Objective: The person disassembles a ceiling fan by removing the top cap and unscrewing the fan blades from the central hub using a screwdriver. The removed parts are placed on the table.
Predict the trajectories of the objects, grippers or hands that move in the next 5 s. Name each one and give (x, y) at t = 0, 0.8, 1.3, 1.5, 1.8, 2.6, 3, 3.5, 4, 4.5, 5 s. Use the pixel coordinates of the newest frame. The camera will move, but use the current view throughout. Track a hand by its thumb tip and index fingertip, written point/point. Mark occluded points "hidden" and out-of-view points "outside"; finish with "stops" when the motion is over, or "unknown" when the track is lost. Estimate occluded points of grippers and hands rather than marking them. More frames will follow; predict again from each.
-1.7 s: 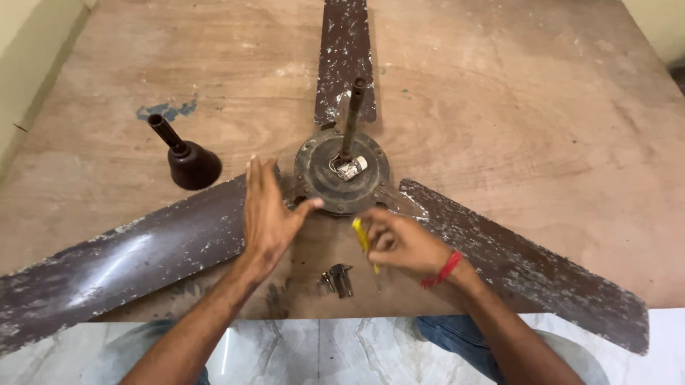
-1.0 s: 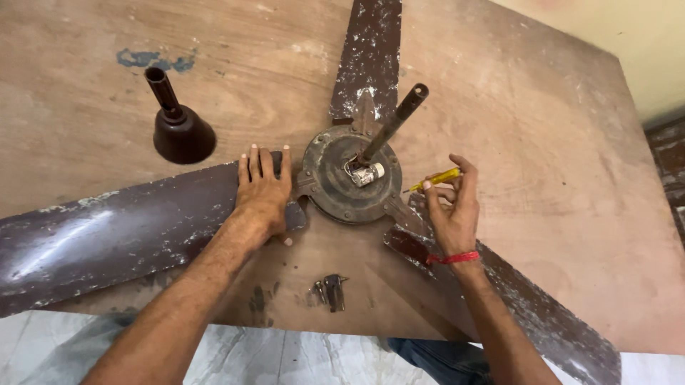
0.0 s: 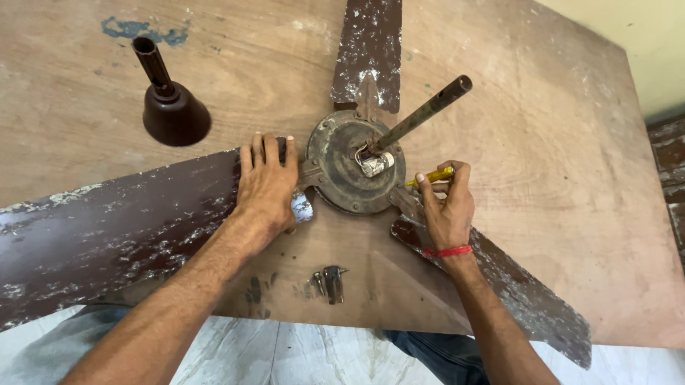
right hand: (420, 176)/(442, 169) (417, 175)/(438, 167) (418, 175)/(434, 164) (419, 175)/(431, 167) (419, 175)/(431, 168) (419, 176)/(435, 153) stops

